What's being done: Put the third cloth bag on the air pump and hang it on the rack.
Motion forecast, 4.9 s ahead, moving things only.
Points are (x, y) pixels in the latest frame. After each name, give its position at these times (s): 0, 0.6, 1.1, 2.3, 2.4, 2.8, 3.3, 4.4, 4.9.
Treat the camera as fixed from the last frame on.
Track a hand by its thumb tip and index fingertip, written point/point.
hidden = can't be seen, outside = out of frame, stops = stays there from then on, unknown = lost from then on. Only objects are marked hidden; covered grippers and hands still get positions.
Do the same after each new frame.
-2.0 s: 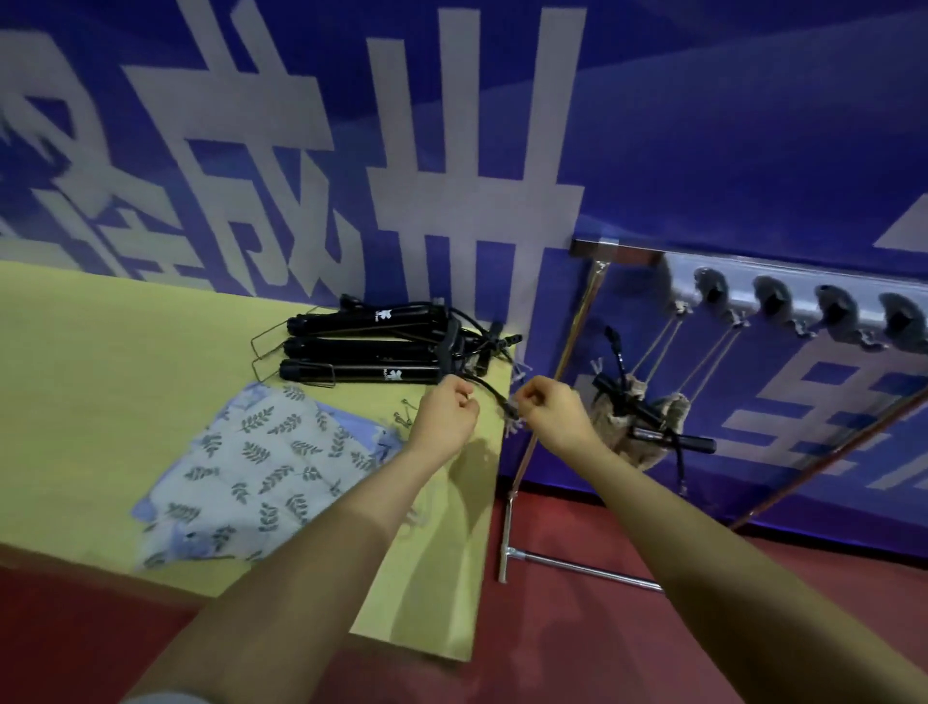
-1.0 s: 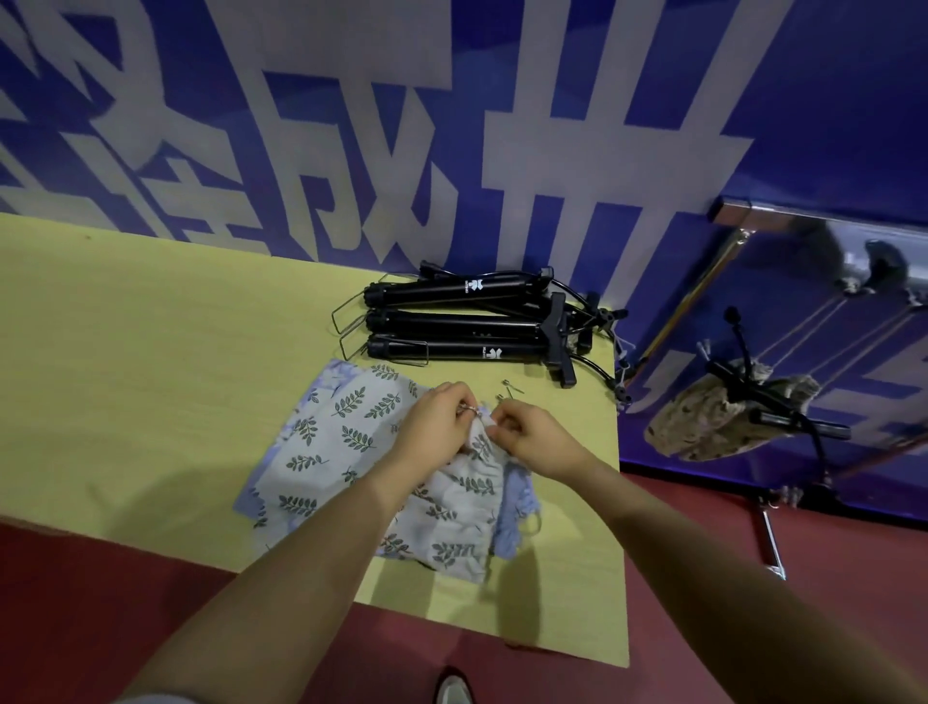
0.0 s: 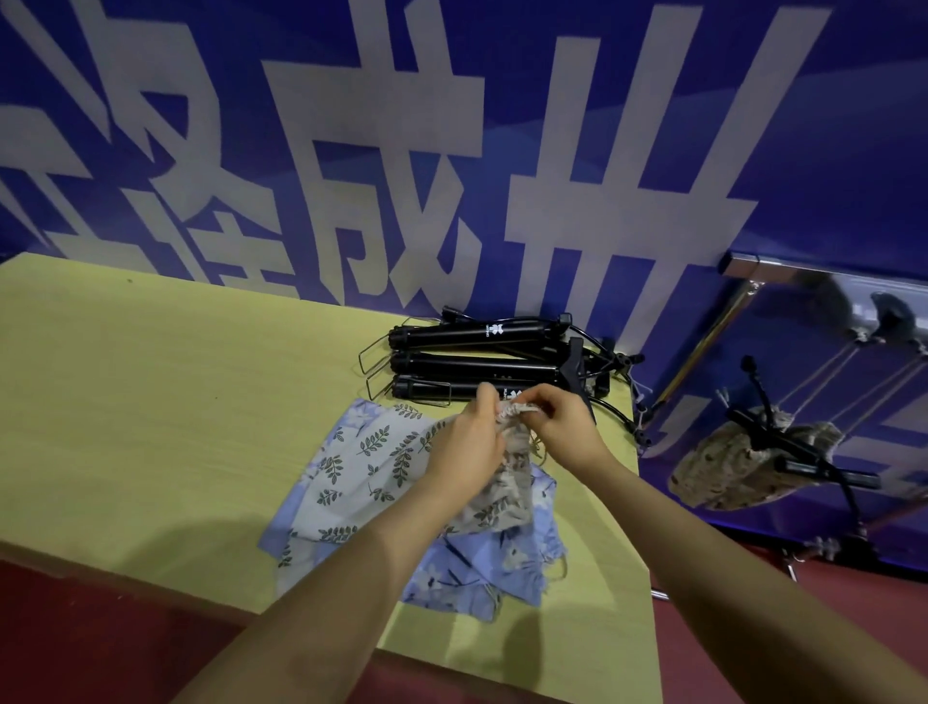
white leaf-print drawstring bag: (399, 464) (406, 435) (424, 431) (400, 425) (399, 420) (403, 404) (403, 405) (428, 454) (434, 483)
black hand air pump: (478, 369) (478, 369) (478, 369) (478, 369) (478, 369) (479, 364) (482, 339) (520, 371) (548, 406)
left hand: (496, 425)/(493, 403) (459, 399)/(459, 342) (474, 406)/(480, 367) (467, 389)/(473, 360) (464, 384)/(471, 360) (458, 382)/(463, 370) (455, 387)/(464, 366) (450, 385)/(446, 353) (431, 411)/(427, 348)
right hand: (527, 410)/(514, 405) (547, 380)/(547, 371) (550, 428)/(548, 424) (510, 359)/(508, 356) (513, 352)/(506, 346) (502, 374)/(498, 357) (499, 356)/(507, 333) (539, 387)/(532, 355) (572, 422)/(560, 381)

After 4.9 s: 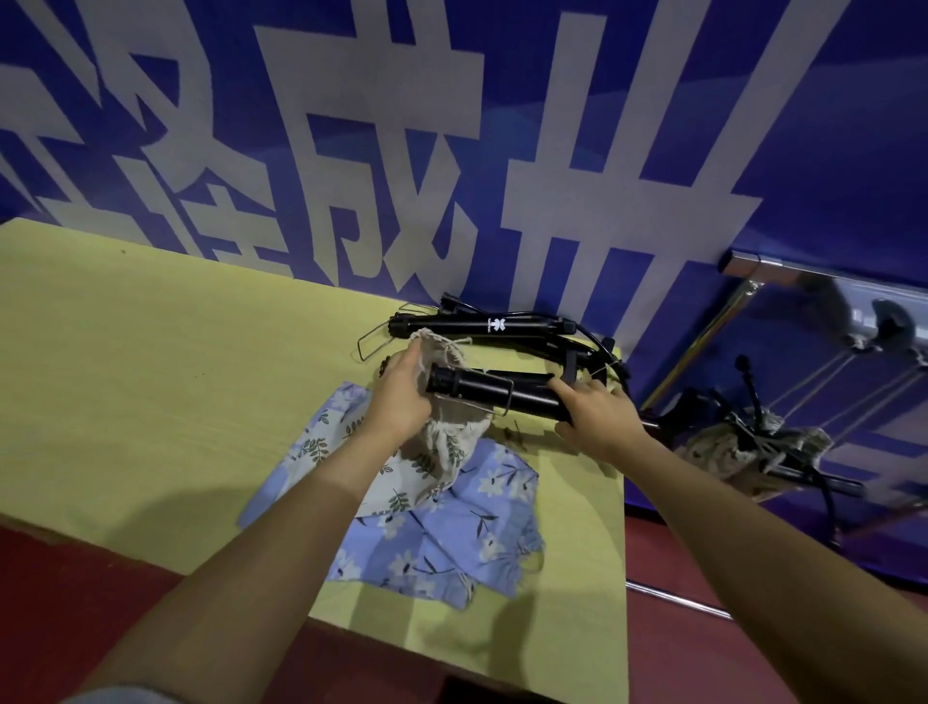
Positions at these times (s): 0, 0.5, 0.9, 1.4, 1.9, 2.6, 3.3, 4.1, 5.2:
white leaf-print drawstring bag: (409, 472) (419, 476) (434, 467) (423, 445) (432, 463) (432, 429) (436, 454) (423, 392) (439, 407)
black hand air pump: (534, 399) (550, 379) (494, 341) (470, 303) (460, 346) (461, 337) (449, 335) (430, 315) (447, 327)
left hand: (414, 399)/(413, 334) (464, 412)/(477, 345) (477, 386)/(463, 368) (461, 364)/(451, 346) (441, 399)/(430, 366) (430, 332)/(412, 311) (442, 284)/(433, 265) (451, 250)/(415, 229) (498, 244)/(458, 235)
right hand: (557, 417)/(547, 375) (542, 401)/(522, 368) (501, 363)/(492, 335) (473, 362)/(479, 358) (476, 359)/(474, 323) (466, 315)/(467, 311) (516, 308)/(497, 283) (488, 71)/(473, 137) outside/(615, 38)

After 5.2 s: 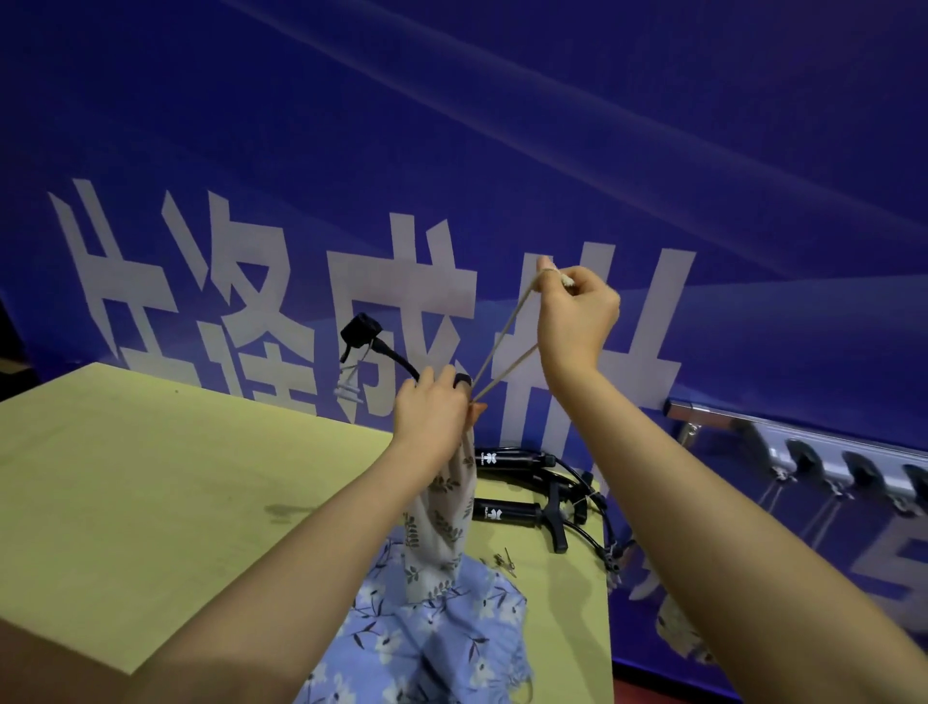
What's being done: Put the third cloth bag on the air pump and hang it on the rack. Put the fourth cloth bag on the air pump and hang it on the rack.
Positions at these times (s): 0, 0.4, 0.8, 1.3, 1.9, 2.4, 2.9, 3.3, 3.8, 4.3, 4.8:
white leaf-print drawstring bag: (439, 511) (562, 536) (730, 677) outside outside outside (841, 610) (847, 662) stops
black hand air pump: (447, 450) (556, 472) (710, 617) outside outside outside (847, 616) (847, 626) stops
blue floral drawstring bag: (413, 631) (413, 631) (413, 631) (413, 631) (413, 631) (413, 631) (413, 631) (413, 631) (413, 631) (413, 631) (398, 620)
left hand: (482, 393)/(456, 387) (601, 391)/(566, 385) (759, 514)/(704, 506) (900, 648)/(881, 667) (917, 603)/outside (927, 547)/outside (886, 514)/(894, 530) (885, 532)/(891, 544) (750, 524)/(761, 533) (538, 542)/(544, 544) (492, 604)/(490, 600)
right hand: (549, 260)/(537, 295) (716, 228)/(698, 274) (888, 366)/(898, 425) (902, 572)/outside outside outside (916, 513)/(912, 524) (910, 534)/(923, 551) (792, 534)/(787, 537) (592, 559)/(576, 559) (539, 622)/(505, 587)

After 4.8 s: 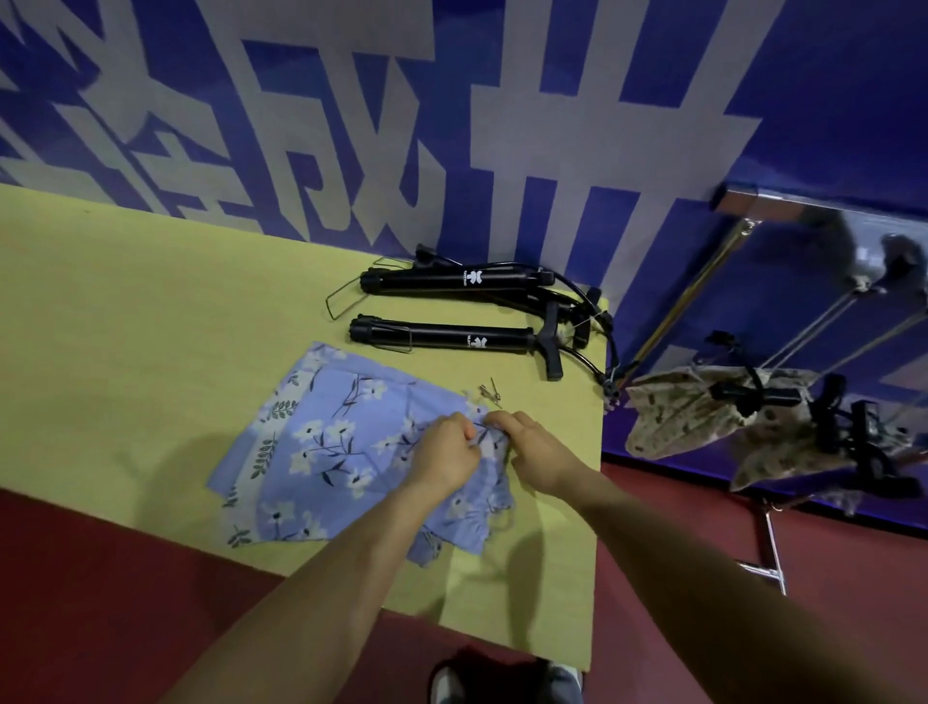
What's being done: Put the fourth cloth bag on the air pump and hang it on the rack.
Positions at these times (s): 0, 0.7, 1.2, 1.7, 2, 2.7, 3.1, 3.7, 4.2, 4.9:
blue floral drawstring bag: (370, 457) (371, 431) (368, 431) (368, 441) (367, 445) (400, 434) (411, 424) (387, 433) (404, 434) (413, 406)
black hand air pump with white logo: (452, 338) (452, 338) (452, 338) (452, 338) (452, 338) (452, 338) (452, 338) (451, 334) (467, 311) (520, 340)
small metal inflation needle: hidden hidden hidden (503, 392) (498, 384) (446, 371) hidden hidden hidden hidden
left hand: (469, 442)/(468, 437) (442, 408)/(439, 387) (408, 387)/(418, 337) (439, 393)/(447, 340) (441, 396)/(455, 344) (419, 366)/(426, 303) (404, 329)/(410, 269) (442, 344)/(446, 319) (432, 340)/(442, 318) (433, 365)/(409, 304)
right hand: (522, 456)/(487, 422) (469, 390)/(472, 388) (503, 369)/(499, 372) (504, 390)/(511, 392) (514, 392)/(516, 393) (451, 368)/(447, 365) (465, 341)/(441, 327) (483, 344)/(479, 321) (483, 335)/(498, 309) (543, 370)/(537, 331)

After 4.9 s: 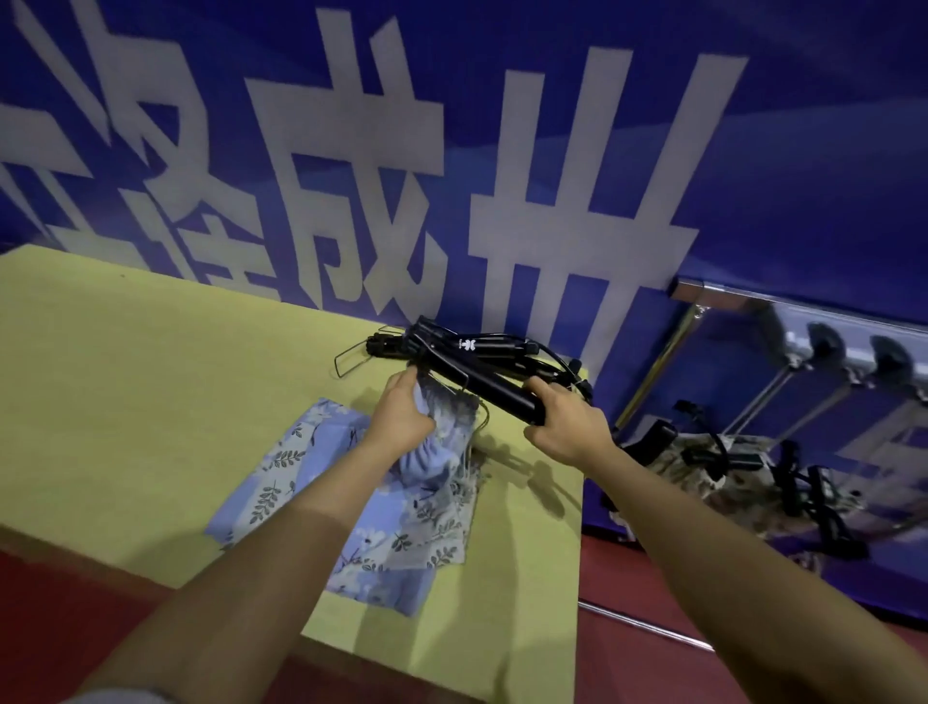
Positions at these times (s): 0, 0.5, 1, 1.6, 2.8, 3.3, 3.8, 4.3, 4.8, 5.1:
blue floral drawstring bag: (406, 464) (375, 474) (393, 476) (391, 455) (389, 455) (391, 455) (367, 456) (377, 419) (400, 420) (434, 421)
black hand air pump with white logo: (508, 396) (498, 428) (488, 380) (437, 312) (414, 358) (389, 364) (384, 358) (383, 323) (399, 336) (426, 350)
left hand: (430, 418)/(411, 364) (397, 419)/(389, 362) (462, 425)/(448, 369) (418, 358)/(389, 351) (373, 358)/(367, 305) (411, 310)/(404, 312) (408, 317)/(406, 311) (409, 296)/(390, 236) (445, 271)/(407, 279) (486, 284)/(432, 266)
right hand: (527, 424)/(522, 390) (533, 443)/(514, 416) (510, 395)/(489, 380) (455, 412)/(465, 396) (407, 345)/(408, 323) (449, 341)/(424, 286) (424, 226)/(428, 270) (418, 96)/(444, 158) (405, 80)/(429, 125) (418, 34)/(448, 89)

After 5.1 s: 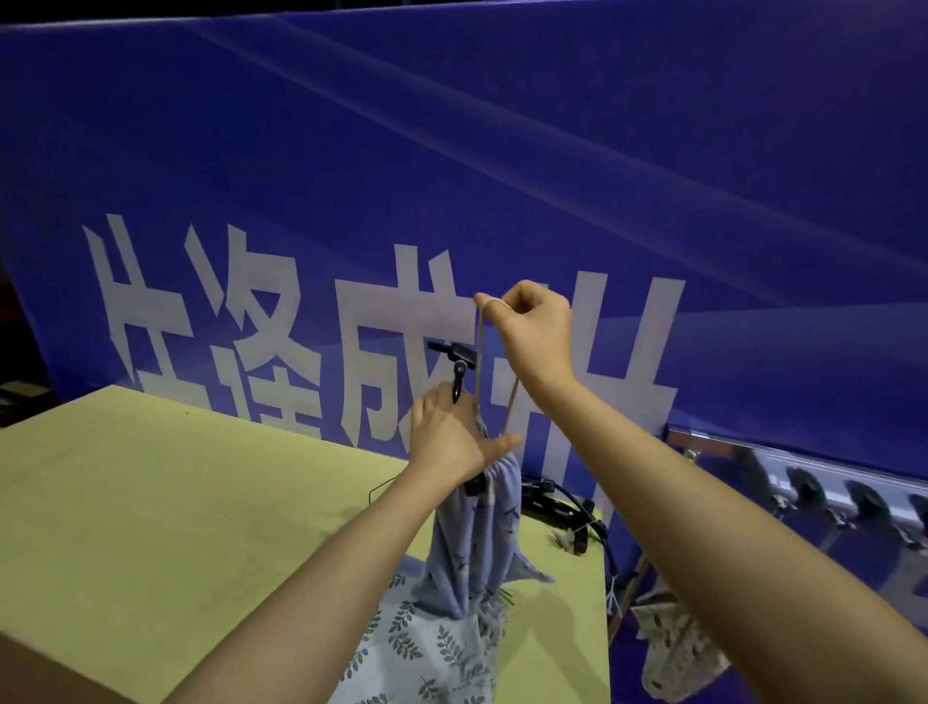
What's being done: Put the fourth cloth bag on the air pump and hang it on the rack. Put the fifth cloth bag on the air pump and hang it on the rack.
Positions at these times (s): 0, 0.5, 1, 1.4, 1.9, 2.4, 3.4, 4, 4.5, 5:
blue floral drawstring bag: (476, 540) (552, 545) outside outside outside outside outside stops
black hand air pump with white logo: (471, 479) (562, 489) (773, 636) outside outside outside outside outside outside hidden
white leaf-print drawstring bag: (406, 653) (406, 653) (406, 653) (406, 653) (406, 653) (406, 653) (406, 653) (406, 653) (406, 653) (402, 606)
left hand: (516, 429)/(474, 414) (594, 413)/(550, 402) (842, 560)/(713, 486) outside/(846, 640) outside outside outside (775, 570)/(777, 576) (524, 577)/(528, 574) (467, 608)/(463, 608)
right hand: (482, 290)/(498, 318) (630, 276)/(652, 316) (876, 408)/outside outside outside outside outside (816, 584)/(797, 578) (572, 585)/(560, 587) (499, 638)/(484, 625)

